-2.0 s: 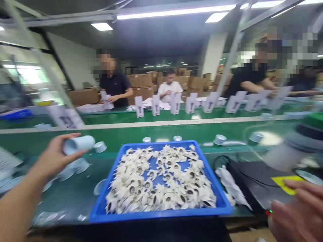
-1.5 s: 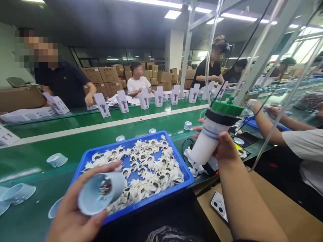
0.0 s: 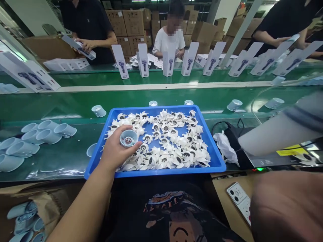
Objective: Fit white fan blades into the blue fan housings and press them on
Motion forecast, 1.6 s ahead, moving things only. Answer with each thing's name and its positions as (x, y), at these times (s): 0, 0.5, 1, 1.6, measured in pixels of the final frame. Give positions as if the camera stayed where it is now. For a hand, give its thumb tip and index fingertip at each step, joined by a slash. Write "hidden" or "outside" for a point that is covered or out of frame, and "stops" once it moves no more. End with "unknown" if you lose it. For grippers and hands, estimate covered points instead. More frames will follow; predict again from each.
light blue fan housing: (129, 138) (126, 142) (129, 140) (152, 162)
white fan blade: hidden hidden (163, 141) (165, 158)
left hand: (139, 140)/(131, 128) (138, 145)/(130, 132) (136, 146)/(126, 128) (156, 161)/(159, 146)

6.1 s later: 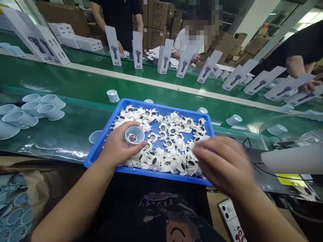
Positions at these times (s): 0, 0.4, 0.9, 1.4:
light blue fan housing: (134, 136) (135, 139) (138, 139) (160, 172)
white fan blade: hidden hidden (183, 154) (179, 172)
left hand: (145, 140)/(137, 127) (145, 144)/(141, 130) (141, 149)/(139, 124) (165, 175)/(175, 158)

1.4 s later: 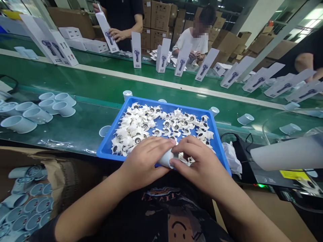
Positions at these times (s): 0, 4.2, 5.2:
light blue fan housing: (105, 132) hidden (189, 172)
right hand: (174, 160)/(171, 155) outside unknown

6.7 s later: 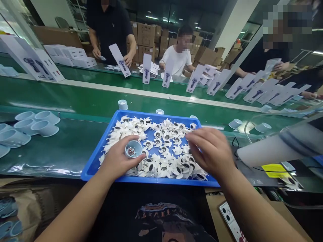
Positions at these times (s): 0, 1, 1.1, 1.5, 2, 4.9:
light blue fan housing: (133, 150) (131, 151) (132, 151) (133, 154) (125, 152) hidden
light blue fan housing: (45, 128) (45, 128) (45, 128) (45, 128) (45, 128) (145, 164)
white dispenser bottle with green cap: (285, 143) (285, 143) (285, 143) (285, 143) hidden (313, 135)
left hand: (144, 153)/(137, 140) (140, 157)/(137, 141) (140, 157)/(137, 142) (140, 161)/(139, 145) (132, 160)/(128, 140) (163, 175)/(167, 149)

